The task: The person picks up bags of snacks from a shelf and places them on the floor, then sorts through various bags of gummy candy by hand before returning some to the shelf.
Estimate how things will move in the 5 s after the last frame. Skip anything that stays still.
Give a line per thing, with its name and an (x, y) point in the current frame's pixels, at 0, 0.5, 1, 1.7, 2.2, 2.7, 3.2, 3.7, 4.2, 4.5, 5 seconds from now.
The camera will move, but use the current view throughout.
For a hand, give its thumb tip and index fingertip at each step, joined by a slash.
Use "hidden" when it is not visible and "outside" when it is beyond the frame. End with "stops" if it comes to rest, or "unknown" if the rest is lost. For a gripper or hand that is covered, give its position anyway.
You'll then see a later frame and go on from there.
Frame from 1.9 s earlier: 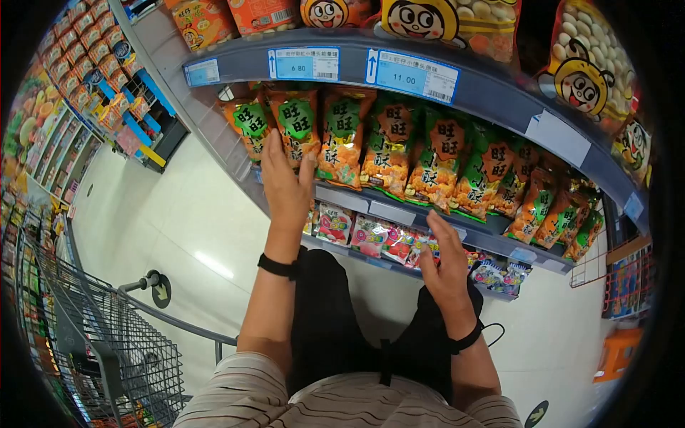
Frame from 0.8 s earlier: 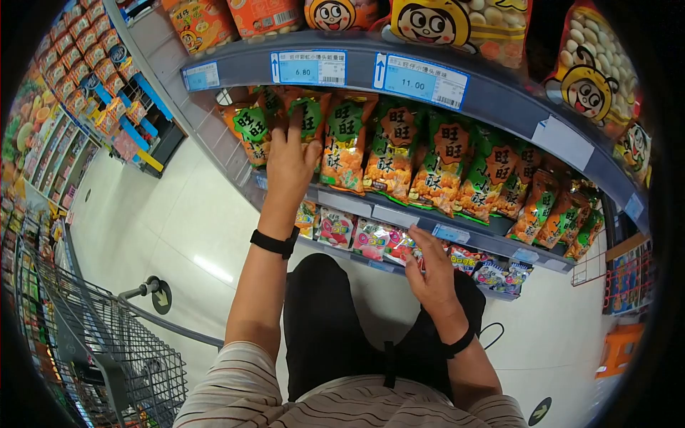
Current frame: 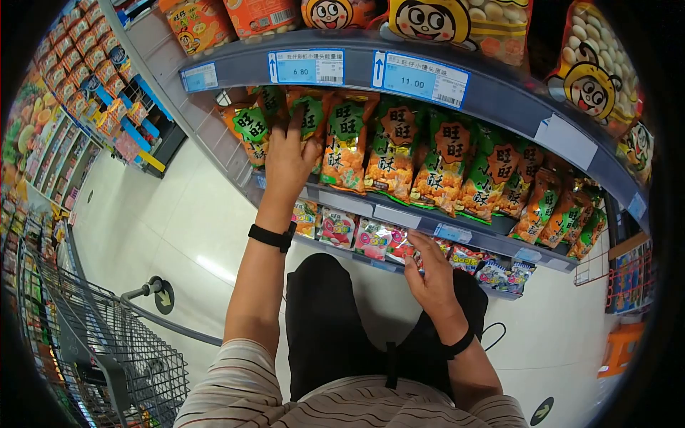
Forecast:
small orange and green cracker bag: (250, 129) (250, 129) (259, 123) (259, 122) (255, 126) (255, 126) (259, 112) (260, 128) stops
left hand: (310, 140)/(300, 107) (304, 146)/(290, 118) (278, 140)/(250, 121) (272, 135)/(246, 114) (320, 143)/(296, 110) (314, 142)/(294, 111) (288, 133)/(271, 115) (338, 188)/(335, 160) (411, 228)/(419, 200) (450, 229)/(463, 198) (481, 212)/(479, 181)
right hand: (411, 261)/(412, 237) (412, 263)/(411, 240) (414, 265)/(415, 244) (412, 267)/(411, 247) (417, 271)/(417, 251) (414, 271)/(414, 253) (414, 272)/(415, 255) (424, 273)/(424, 255) (461, 261)/(467, 238) (481, 242)/(490, 219) (497, 231)/(507, 218)

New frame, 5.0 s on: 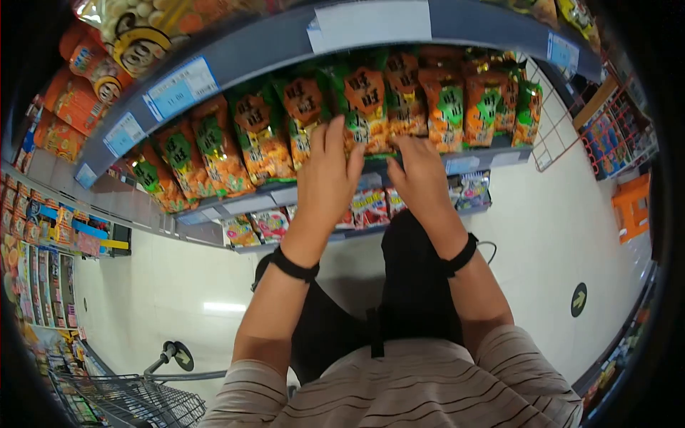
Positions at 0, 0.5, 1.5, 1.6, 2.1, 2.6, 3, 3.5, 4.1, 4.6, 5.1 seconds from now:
red cola gummy bag: (369, 208) (369, 208) (369, 208) (369, 208) (369, 208) (369, 208) (369, 208) (369, 208) (373, 207) (377, 222) (371, 208)
left hand: (359, 152)/(340, 122) (369, 146)/(355, 118) (346, 239)/(346, 221) (336, 233)/(336, 213) (310, 218)/(318, 194) (313, 215)/(317, 191) (311, 223)/(313, 201) (351, 216)/(345, 199) (366, 201)/(360, 191) (366, 228)/(367, 222) (357, 205)/(360, 191)
right hand: (395, 160)/(398, 142) (393, 163)/(396, 133) (372, 234)/(369, 219) (365, 243)/(364, 228) (368, 239)/(371, 227) (368, 242)/(371, 230) (372, 245)/(375, 231) (367, 242)/(370, 228) (369, 239)/(367, 233) (373, 235)/(372, 236) (379, 231)/(380, 232)

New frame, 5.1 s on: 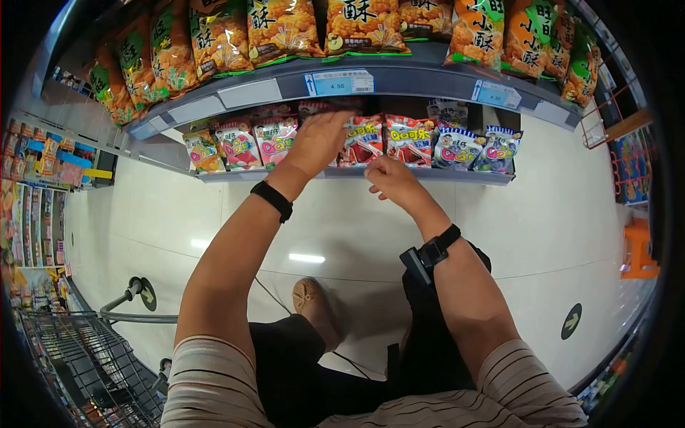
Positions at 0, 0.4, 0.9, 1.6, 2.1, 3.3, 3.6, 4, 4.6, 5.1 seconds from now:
yellow gummy candy bag: (203, 151) (203, 151) (203, 151) (203, 151) (211, 155) (208, 214) (236, 211) (233, 207) (237, 219) (212, 210)
left hand: (343, 131)/(349, 114) (330, 128)/(329, 122) (276, 126)/(272, 128) (190, 146)/(190, 134) (204, 135)/(203, 128) (197, 202)/(198, 199) (227, 203)/(228, 202) (224, 201)/(225, 196) (230, 209)/(230, 209) (224, 143)/(214, 130)
right hand: (367, 171)/(369, 174) (372, 171)/(374, 173) (357, 175)/(359, 176) (328, 184)/(329, 186) (339, 183)/(340, 184) (329, 193)/(331, 193) (343, 185)/(344, 186) stops

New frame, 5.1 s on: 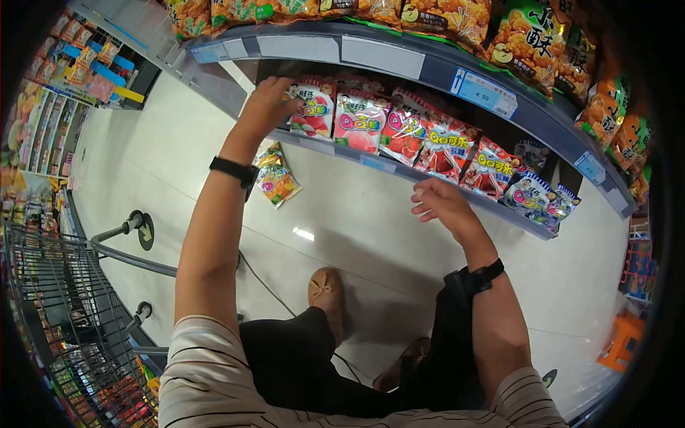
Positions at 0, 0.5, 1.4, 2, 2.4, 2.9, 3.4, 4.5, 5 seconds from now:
red and white lychee gummy bag: (312, 110) (313, 109) (320, 208) stops
pink peach gummy bag: (360, 121) (360, 121) (360, 121) (360, 121) (360, 121) (360, 124) (364, 193) (371, 221) (371, 221)
left hand: (304, 98)/(294, 80) (314, 99)/(304, 87) (313, 195)/(310, 191) (300, 186)/(293, 184) (362, 121)/(354, 88) (364, 115)/(352, 94) (357, 187)/(349, 174) (436, 110)/(448, 93) (422, 95)/(423, 88)

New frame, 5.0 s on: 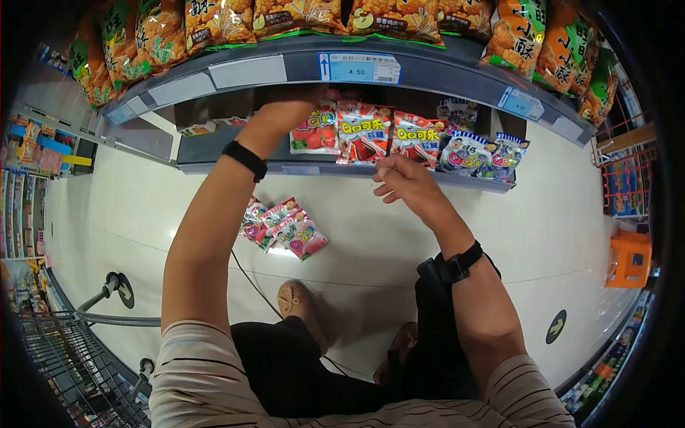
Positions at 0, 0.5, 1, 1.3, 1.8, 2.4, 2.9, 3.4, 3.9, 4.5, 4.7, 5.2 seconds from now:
red strawberry gummy bags: (315, 128) (302, 124) (357, 242) (339, 245) stops
red cola gummy bag: (363, 134) (363, 134) (363, 134) (363, 134) (363, 132) (350, 160) (362, 245) (371, 261) stops
red cola gummy bag: (416, 139) (416, 139) (416, 139) (416, 139) (416, 139) (416, 139) (416, 139) (416, 139) (420, 144) (403, 206) (400, 247) (370, 250)
left hand: (321, 91)/(322, 83) (287, 118)/(283, 106) (348, 229)/(348, 221) (322, 236)/(321, 229) (347, 113)/(332, 94) (330, 137)/(330, 137) (349, 232)/(350, 233) (347, 199)/(345, 196) (418, 137)/(418, 113) (397, 202)/(391, 196) (398, 244)/(395, 239) (447, 154)/(442, 130)
right hand: (383, 170)/(379, 171) (381, 164)/(375, 162) (389, 165)/(383, 164) (394, 167)/(389, 167) (412, 167)/(404, 168) (421, 167)/(412, 167) (418, 167)/(409, 169) (429, 169)/(421, 170) (461, 161)/(450, 164) (497, 155)/(486, 154) (504, 153)/(493, 152) (496, 160)/(488, 158)

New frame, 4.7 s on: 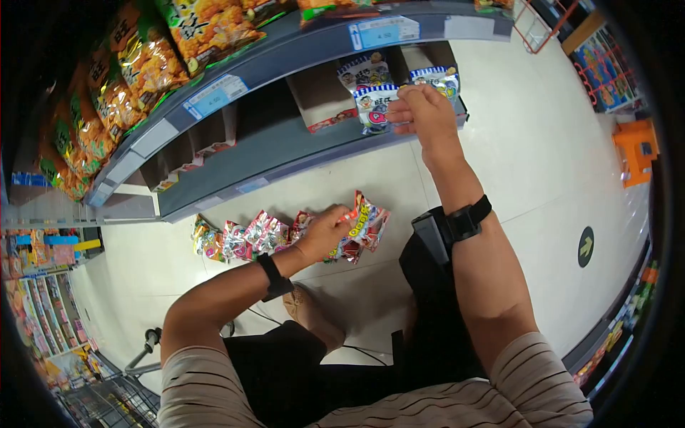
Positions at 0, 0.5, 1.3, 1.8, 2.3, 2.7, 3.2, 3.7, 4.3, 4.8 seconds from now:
red cola gummy bag: (366, 221) (342, 233) stops
blue and white gummy bag: (376, 108) (376, 108) (385, 103) (400, 132) (388, 218) (375, 221) stops
blue and white gummy bag: (440, 83) (440, 83) (440, 83) (440, 83) (440, 83) (440, 83) (437, 93) (411, 111) (352, 173) (342, 164)
left hand: (353, 221)/(351, 217) (348, 119)/(335, 99) (383, 99)/(370, 78) (389, 126)/(378, 117) (380, 220)/(375, 217) (364, 196)/(351, 188) (429, 82)/(422, 71) (399, 105)/(395, 101) (333, 166)/(334, 167) (314, 140)/(314, 121)
right hand: (405, 90)/(397, 94) (404, 100)/(400, 102) (435, 99)/(428, 106) (464, 92)/(455, 91) (462, 93)/(453, 90) (465, 93)/(458, 90) (488, 95)/(482, 89) (459, 90)/(453, 86) (357, 150)/(358, 151) (348, 145)/(348, 146)

